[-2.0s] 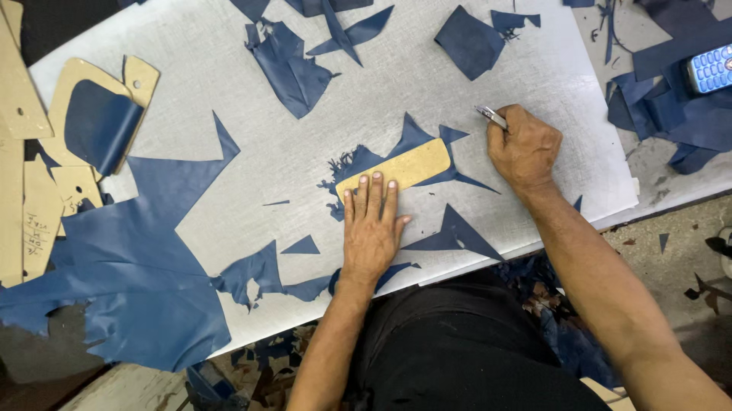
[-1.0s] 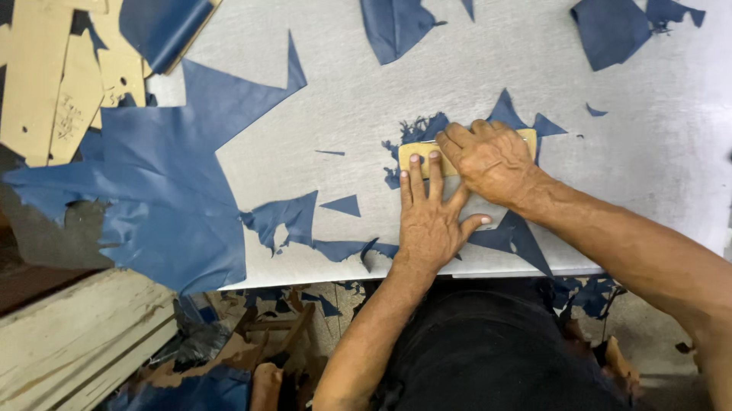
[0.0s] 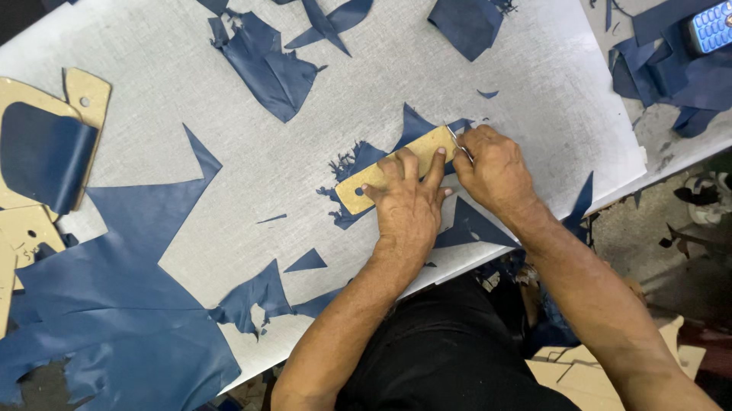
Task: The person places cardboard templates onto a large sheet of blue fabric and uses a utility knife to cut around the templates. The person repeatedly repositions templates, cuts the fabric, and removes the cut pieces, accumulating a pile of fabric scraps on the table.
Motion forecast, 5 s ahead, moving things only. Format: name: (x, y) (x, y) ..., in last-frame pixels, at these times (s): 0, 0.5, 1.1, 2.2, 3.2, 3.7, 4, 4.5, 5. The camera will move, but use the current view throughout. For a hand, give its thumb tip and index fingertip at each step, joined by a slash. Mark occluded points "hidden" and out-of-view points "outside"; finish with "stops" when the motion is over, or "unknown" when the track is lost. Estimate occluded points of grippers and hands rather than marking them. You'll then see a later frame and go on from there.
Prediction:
utility knife: (460, 144) (405, 246) (366, 257) (443, 172) (532, 197) (550, 227) (426, 218) (382, 219) (560, 151)
narrow rounded cardboard template: (396, 169) (399, 195) (396, 181) (242, 208) (424, 191) (136, 163) stops
large blue fabric sheet: (126, 308) (126, 308) (126, 308) (126, 308) (126, 308) (126, 308) (126, 308) (159, 305) (166, 320)
narrow blue fabric piece: (409, 131) (409, 131) (409, 131) (400, 175) hidden hidden hidden hidden hidden
crumpled blue fabric scrap: (267, 66) (267, 66) (267, 66) (267, 66) (267, 66) (427, 69) hidden hidden hidden
left hand: (450, 193)/(441, 150) (398, 190)/(401, 182) (378, 186)/(408, 168) (259, 252)/(254, 228) (382, 229)/(398, 210) (419, 117)/(413, 116) (379, 284)/(380, 261) (211, 318)/(183, 303) (264, 280)/(242, 262)
right hand: (462, 157)/(464, 151) (405, 255)/(410, 246) (376, 265)/(371, 253) (451, 170)/(460, 162) (547, 190)/(538, 183) (537, 226)/(539, 215) (412, 222)/(412, 208) (387, 230)/(398, 222) (551, 166)/(569, 155)

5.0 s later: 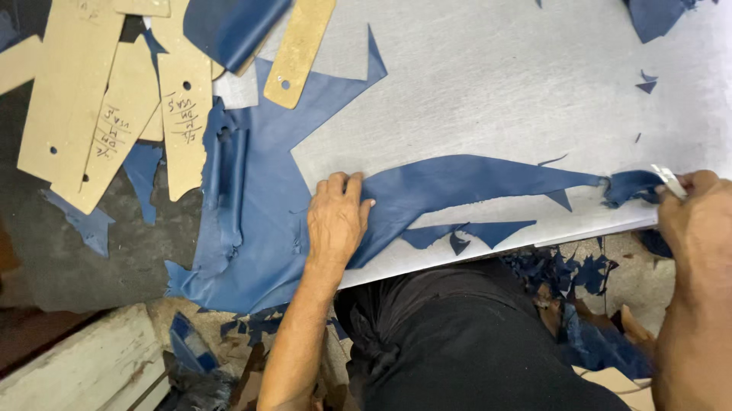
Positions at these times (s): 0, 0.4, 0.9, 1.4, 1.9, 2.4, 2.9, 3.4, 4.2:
utility knife: (670, 183) (623, 191) (668, 155) (711, 121) (686, 134) (515, 210) (503, 244) (529, 228) (584, 133)
wide rectangular cardboard template: (142, 7) (142, 7) (142, 7) (142, 7) (142, 7) (142, 7) outside (468, 140) (440, 137)
large blue fabric sheet: (265, 205) (277, 191) stops
long tapered blue fabric strip: (469, 183) (490, 184) (542, 148) (546, 128) (514, 134) (556, 129) stops
left hand: (371, 203)/(360, 177) (383, 211)/(378, 208) (458, 145)/(453, 134) (476, 175)/(447, 136) (606, 192)/(613, 126) (261, 36)/(207, 4) outside (455, 202)/(449, 149) (474, 207)/(454, 155)
right hand: (656, 194)/(677, 189) (607, 193)/(620, 193) (629, 126)/(637, 136) (704, 133)/(717, 138) (667, 138)/(670, 137) (508, 212)/(509, 201) (504, 246)/(507, 235) (526, 229)/(528, 220) (571, 145)/(579, 129)

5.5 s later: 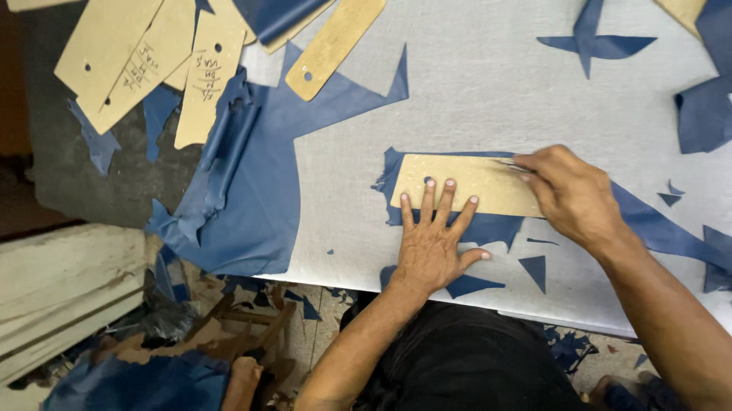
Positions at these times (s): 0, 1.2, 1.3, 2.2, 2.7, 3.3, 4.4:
utility knife: (518, 167) (465, 165) (554, 173) (556, 277) (452, 214) (582, 238) (474, 221)
wide rectangular cardboard template: (471, 186) (482, 195) (471, 197) (467, 194) (534, 196) (477, 186) (404, 24)
left hand: (490, 260)/(477, 201) (488, 261)/(485, 211) (488, 259)/(486, 210) (519, 235)/(544, 205) (468, 173)/(517, 177) (413, 208)/(466, 173) (399, 167)/(397, 158)
right hand: (530, 178)/(521, 160) (487, 189)/(472, 164) (571, 192)/(553, 169) (554, 280)/(558, 271) (461, 232)/(454, 213) (606, 261)/(594, 236) (473, 224)/(466, 181)

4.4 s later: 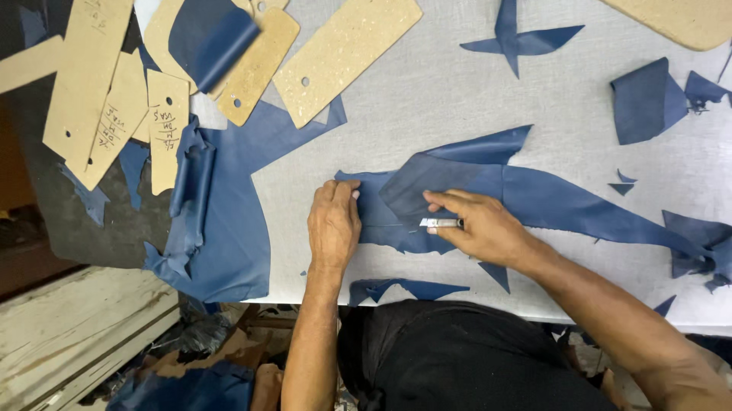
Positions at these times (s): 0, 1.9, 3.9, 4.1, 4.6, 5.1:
utility knife: (443, 223) outside hidden hidden (457, 236) (516, 210)
wide rectangular cardboard template: (347, 51) (347, 51) (516, 410) outside hidden hidden
wide rectangular blue fabric piece: (440, 183) outside hidden hidden hidden hidden
ragged blue fabric offcut strip: (406, 240) (406, 240) (406, 240) (406, 240) (430, 175) hidden
jagged pointed blue fabric scrap: (423, 290) (423, 290) (423, 290) (423, 290) (421, 227) hidden
left hand: (360, 188)/(357, 180) (328, 233)/(314, 232) (398, 144)/(403, 125) (379, 160)/(373, 125) (402, 207)/(387, 168) (392, 190)/(396, 177)
right hand: (442, 226)/(428, 186) outside (529, 403)/(530, 402) (530, 341)/(533, 338) (465, 246)/(466, 237) (511, 213)/(517, 207)

